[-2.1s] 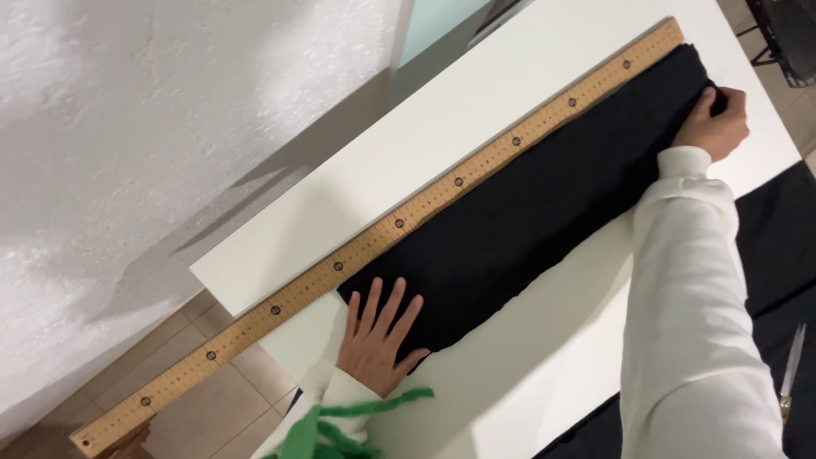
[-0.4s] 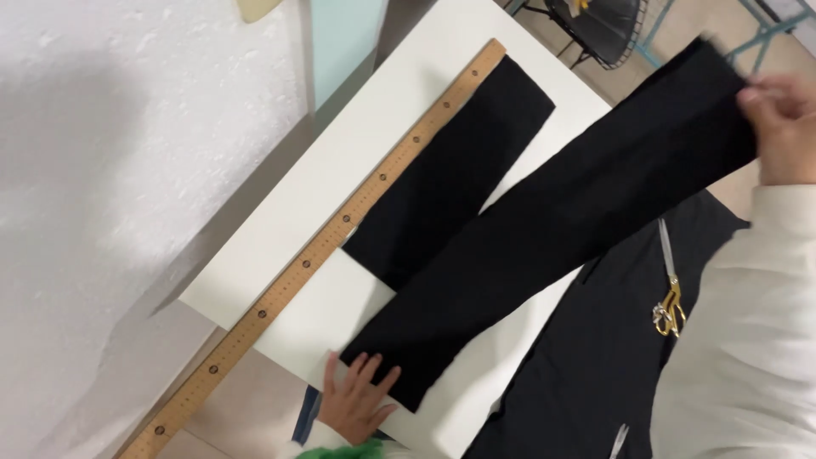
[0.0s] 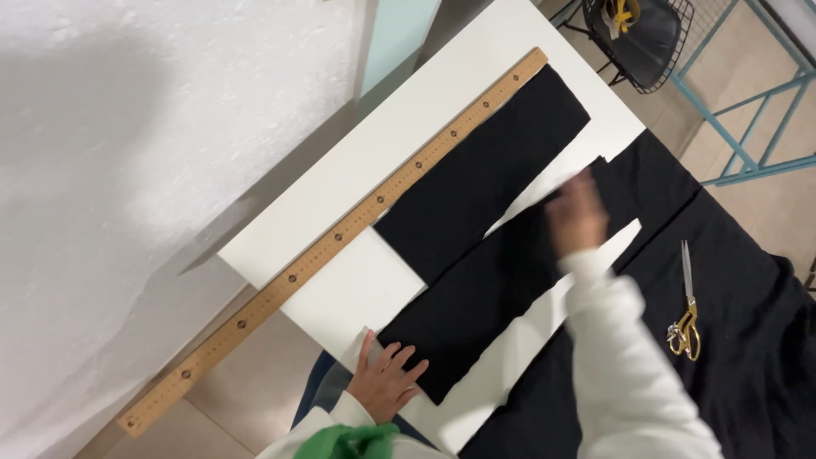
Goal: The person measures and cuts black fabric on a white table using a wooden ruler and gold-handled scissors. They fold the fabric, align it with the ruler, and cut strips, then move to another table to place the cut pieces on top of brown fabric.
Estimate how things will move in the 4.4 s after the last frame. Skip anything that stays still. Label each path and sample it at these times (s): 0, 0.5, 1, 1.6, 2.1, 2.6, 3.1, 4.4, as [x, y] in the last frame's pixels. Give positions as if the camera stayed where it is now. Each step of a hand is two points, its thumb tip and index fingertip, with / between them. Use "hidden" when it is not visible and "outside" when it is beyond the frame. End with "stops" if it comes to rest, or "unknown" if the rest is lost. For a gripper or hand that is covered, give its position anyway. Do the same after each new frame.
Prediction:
long tapered black fabric strip: [500, 280] [508, 304] stops
black fabric strip with rounded end: hidden outside outside outside outside [156, 420] [338, 362] [458, 272]
left hand: [417, 392]/[422, 363] [325, 408]/[304, 383] outside outside outside outside outside/[290, 453] [264, 361]/[271, 358]
right hand: [562, 205]/[571, 184] [419, 311]/[408, 279] [303, 341]/[283, 318] [286, 444]/[261, 438] [268, 442]/[247, 440] [256, 430]/[214, 414] [354, 415]/[326, 389] [619, 197]/[618, 200]

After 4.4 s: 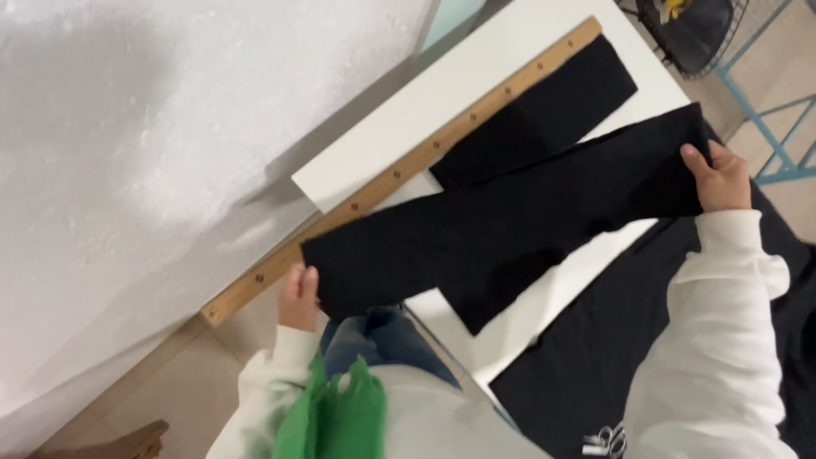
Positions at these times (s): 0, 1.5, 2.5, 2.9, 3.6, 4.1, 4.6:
black fabric strip with rounded end: [510, 210] [525, 130] [530, 130] [526, 133] [529, 143] [528, 140] [541, 142]
left hand: [309, 276]/[314, 275] [431, 214]/[419, 209] [434, 213]/[424, 204] [424, 219]/[415, 217] [437, 219]/[432, 220] [442, 217]/[431, 221] [506, 216]/[495, 177]
right hand: [682, 152]/[678, 156] [626, 37]/[632, 36] [640, 38]/[646, 32] [658, 37]/[665, 30] [636, 34]/[645, 32] [637, 30]/[643, 24] [599, 50]/[614, 26]

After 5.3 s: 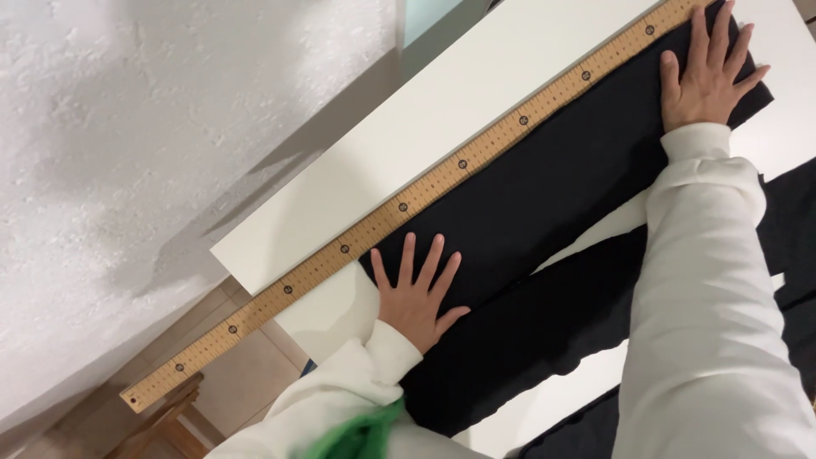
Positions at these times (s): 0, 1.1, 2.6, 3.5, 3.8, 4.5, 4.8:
black fabric strip with rounded end: [555, 185] [555, 176] [548, 177] [536, 200] [538, 197] [534, 171] [540, 169]
left hand: [468, 310]/[457, 254] [467, 300]/[460, 248] [402, 286]/[416, 286] [331, 290]/[332, 272] [344, 283]/[344, 267] [398, 297]/[386, 299] [378, 283]/[371, 305]
right hand: [662, 51]/[699, 8] [666, 43]/[701, 1] [678, 43]/outside [681, 48]/[720, 7] [674, 54]/[711, 9] [728, 52]/[755, 38] [754, 70]/[779, 61]

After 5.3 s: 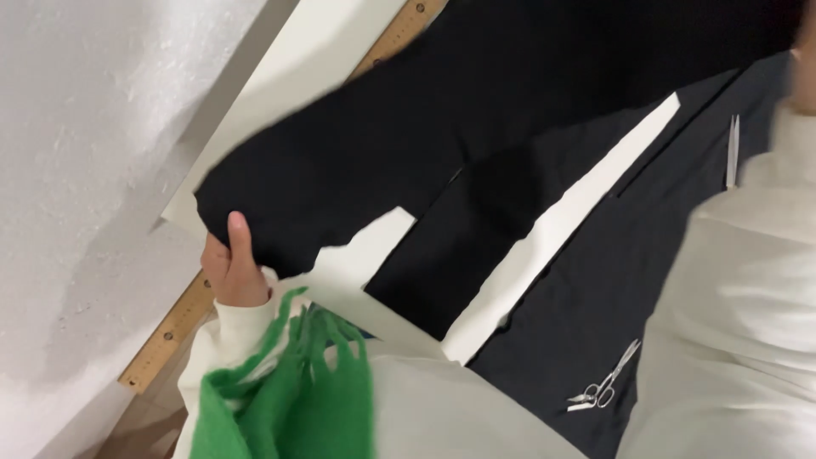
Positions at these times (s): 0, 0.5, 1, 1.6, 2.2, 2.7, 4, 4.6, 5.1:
shorter black fabric strip: hidden [465, 179] [465, 179] [560, 80] [672, 155] [615, 323] [499, 303] [471, 309] outside
black fabric strip with rounded end: [472, 96] [421, 116] [383, 112] [396, 148] stops
left hand: [237, 219]/[242, 195] [219, 251]/[208, 227] [346, 223]/[335, 185] [434, 217]/[444, 184] [461, 221]/[454, 182] [457, 264]/[468, 234] [450, 285]/[447, 251] [430, 292]/[431, 247] outside/[494, 434]
right hand: [705, 11]/[708, 19] outside [606, 41]/[627, 24] [642, 18]/[628, 11] [730, 228]/[714, 162] outside [570, 374]/[583, 351] [496, 366]/[532, 346] outside

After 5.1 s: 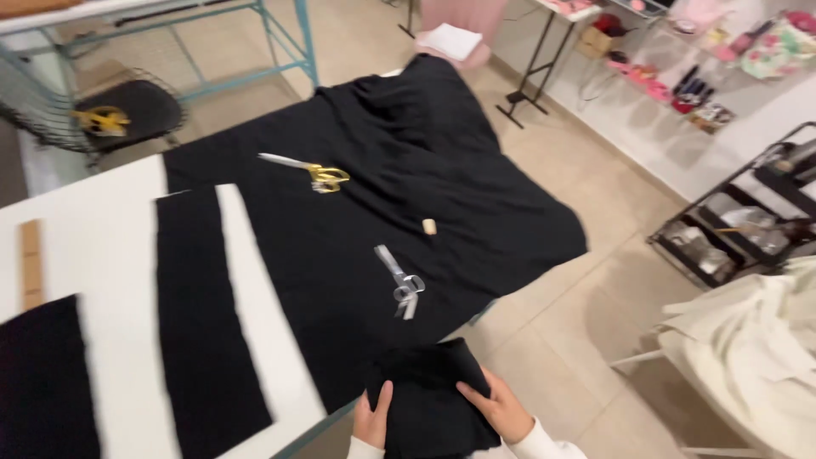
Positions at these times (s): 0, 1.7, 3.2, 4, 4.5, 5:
shorter black fabric strip: [427, 398] [643, 211] [506, 94] [353, 14] [282, 24] [196, 33]
left hand: [390, 392]/[387, 383] [485, 156]/[492, 158] [420, 46]/[429, 51] [354, 48]/[347, 43] [283, 40]/[278, 44] [199, 46]/[195, 56]
right hand: [461, 394]/[455, 374] [641, 210]/[658, 223] [496, 97]/[503, 95] [357, 13]/[347, 11] [297, 13]/[293, 14] [225, 15]/[213, 13]

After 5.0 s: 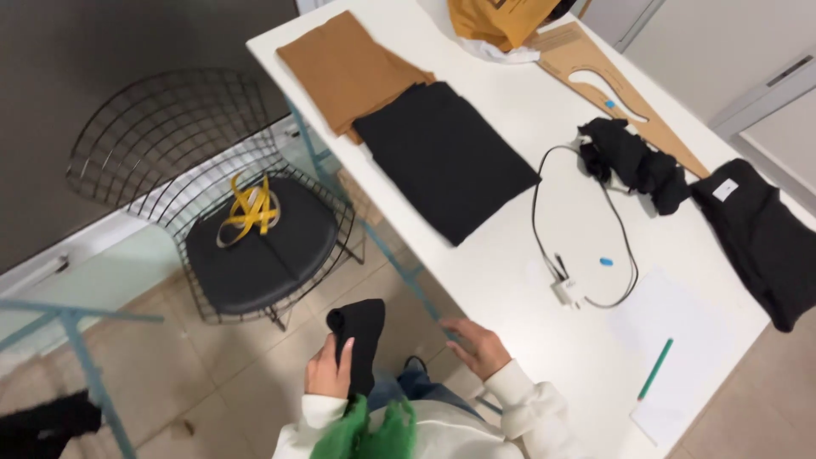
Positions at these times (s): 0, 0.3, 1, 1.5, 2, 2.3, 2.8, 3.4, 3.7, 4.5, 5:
shorter black fabric strip: [357, 342] [331, 272] [296, 119] [296, 119] [294, 115] [292, 131] [374, 127] [417, 216] [461, 220] [397, 83] [397, 83]
large folded black fabric: [444, 159] [444, 159] [425, 161] [426, 102] [378, 87] [369, 73] [369, 73] [407, 177] [460, 189] [390, 81] [390, 81]
left hand: [350, 343]/[337, 335] [325, 271]/[307, 268] [286, 191]/[259, 179] [266, 197]/[260, 197] [294, 162]/[249, 155] [285, 152]/[253, 134] [366, 161]/[369, 152] [382, 210]/[357, 175] [417, 226]/[403, 187] [368, 102]/[358, 72] [376, 153]/[372, 127]
right hand: [451, 345]/[445, 321] [449, 325]/[444, 310] [415, 244]/[416, 208] [479, 159]/[485, 147] [400, 258]/[394, 221] [396, 273]/[390, 235] [458, 292]/[473, 288] [453, 275]/[458, 280] [497, 284]/[497, 283] [456, 231]/[454, 223] [499, 337]/[492, 330]

